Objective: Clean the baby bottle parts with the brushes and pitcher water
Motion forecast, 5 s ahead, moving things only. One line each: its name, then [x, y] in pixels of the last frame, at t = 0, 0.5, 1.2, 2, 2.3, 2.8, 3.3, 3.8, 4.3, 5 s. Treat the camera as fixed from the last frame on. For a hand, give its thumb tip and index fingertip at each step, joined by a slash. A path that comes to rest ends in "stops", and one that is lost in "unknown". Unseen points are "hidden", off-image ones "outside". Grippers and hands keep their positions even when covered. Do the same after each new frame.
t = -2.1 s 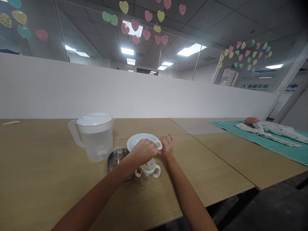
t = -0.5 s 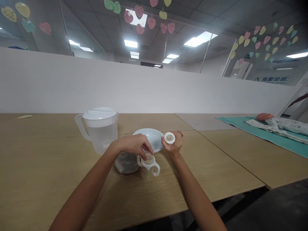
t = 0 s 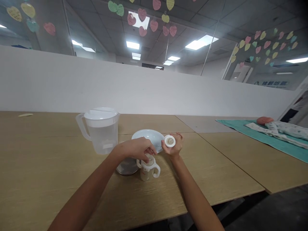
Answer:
clear baby bottle with white handles: [148, 169] [148, 167] [152, 162] [150, 164] stops
bottle nipple with white collar: [170, 141] [168, 141] [166, 142] [157, 150] [156, 151] [154, 151] [153, 151] [153, 152] [154, 151] [151, 152]
left hand: [147, 163]/[156, 157] [149, 160]/[158, 156] [157, 157]/[154, 151] [153, 158]/[157, 150] [151, 159]/[158, 149] [150, 166]/[160, 147] [151, 166]/[159, 147] [150, 166]/[157, 150] [150, 167]/[156, 150] [148, 166]/[154, 150]
right hand: [162, 140]/[169, 137] [161, 141]/[167, 136] [159, 143]/[164, 137] [154, 154]/[154, 147] [153, 155]/[153, 148] [153, 154]/[153, 152] [153, 156]/[151, 149] [156, 154]/[152, 148] [153, 153]/[155, 149] [158, 153]/[154, 148]

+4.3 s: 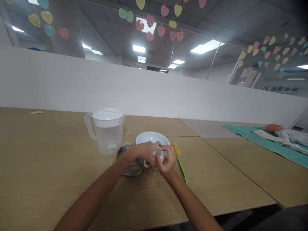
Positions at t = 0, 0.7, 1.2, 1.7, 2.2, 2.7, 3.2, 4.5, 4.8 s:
clear plastic bottle cap: [127, 148] [127, 148] [127, 148] [127, 148] hidden hidden hidden hidden [147, 133]
left hand: [155, 169]/[161, 153] [153, 168]/[159, 153] [153, 166]/[159, 153] [154, 167]/[161, 159] [159, 162]/[159, 151] [156, 163]/[165, 144] [156, 162]/[163, 144] unknown
right hand: [158, 155]/[160, 152] [163, 156]/[159, 151] [157, 167]/[154, 162] [164, 152]/[164, 146] [163, 152]/[159, 148] stops

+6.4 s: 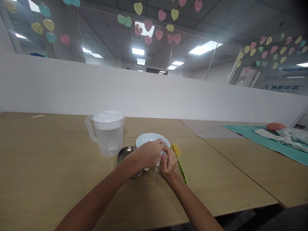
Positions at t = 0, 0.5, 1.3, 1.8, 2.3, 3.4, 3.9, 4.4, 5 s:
bottle nipple with white collar: [158, 160] [156, 158] [156, 156] stops
clear plastic bottle cap: [160, 154] [158, 152] [156, 150] [157, 152] [155, 151] [148, 136] [149, 149] [147, 152] hidden
left hand: [161, 155]/[161, 156] [161, 155]/[165, 153] [160, 157]/[164, 152] [158, 163]/[167, 141] [154, 161]/[161, 138] [145, 141]/[150, 131] [144, 152]/[152, 147] [144, 157]/[149, 155] [156, 150]/[162, 151]
right hand: [164, 156]/[161, 149] [161, 156]/[160, 146] [160, 156]/[161, 144] [159, 156]/[159, 144] [158, 156]/[155, 148] [157, 157]/[153, 150] [156, 156]/[152, 153] stops

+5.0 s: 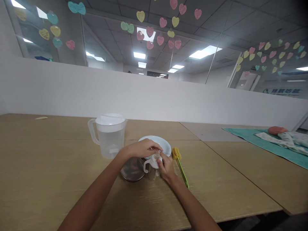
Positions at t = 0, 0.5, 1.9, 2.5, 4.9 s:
bottle nipple with white collar: [156, 158] [157, 159] [156, 150] [158, 131] [152, 127]
thin clear bottle straw: hidden hidden hidden [157, 155] [155, 147]
left hand: [157, 152]/[164, 153] [157, 156]/[159, 156] [159, 140]/[152, 144] [154, 125]/[155, 126] [151, 124]/[150, 123]
right hand: [158, 160]/[155, 157] [152, 163]/[157, 148] [152, 162]/[159, 147] [155, 159]/[160, 150] [166, 149]/[165, 147]

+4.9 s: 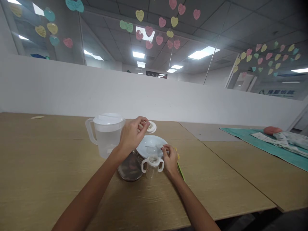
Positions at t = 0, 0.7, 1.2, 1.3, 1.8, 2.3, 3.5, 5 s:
bottle nipple with white collar: [151, 127] [152, 129] [156, 136] [161, 143] [165, 150] [170, 154] [168, 157] [168, 145]
left hand: [149, 124]/[148, 123] [151, 125]/[150, 125] [155, 132]/[156, 132] [159, 139]/[160, 140] [165, 150]/[161, 151] [171, 154]/[175, 153] [170, 149]/[170, 152] [150, 144]/[147, 142]
right hand: [164, 148]/[163, 147] [160, 150]/[158, 151] [162, 148]/[162, 145] [159, 151]/[164, 142] [161, 152]/[165, 144] [164, 153]/[167, 146] [162, 159]/[166, 150] [166, 147]/[170, 141]

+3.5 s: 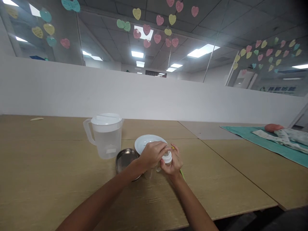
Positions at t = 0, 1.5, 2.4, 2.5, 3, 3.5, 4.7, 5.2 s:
clear baby bottle with white handles: [149, 173] [149, 173] [149, 173] [149, 173] [149, 173] [149, 173] [151, 167] [151, 168]
bottle nipple with white collar: [167, 157] [168, 145] [163, 151] [163, 151] [163, 151] [162, 152] [158, 150] [158, 150]
translucent pitcher with white lid: [107, 136] [107, 136] [107, 136] [108, 135] [111, 135] [128, 132] [125, 133] [122, 133]
left hand: [169, 149]/[168, 152] [148, 144]/[146, 141] [91, 118]/[87, 119] [91, 118]/[89, 119] [94, 118]/[91, 117] [126, 117]/[124, 115] [132, 119]/[131, 116] [126, 117]/[125, 115]
right hand: [161, 159]/[165, 150] [165, 147]/[170, 140] [160, 151]/[164, 149] [160, 152]/[164, 149] [160, 151]/[164, 150] [161, 151]/[163, 151] [161, 154]/[162, 163] [161, 154]/[162, 163]

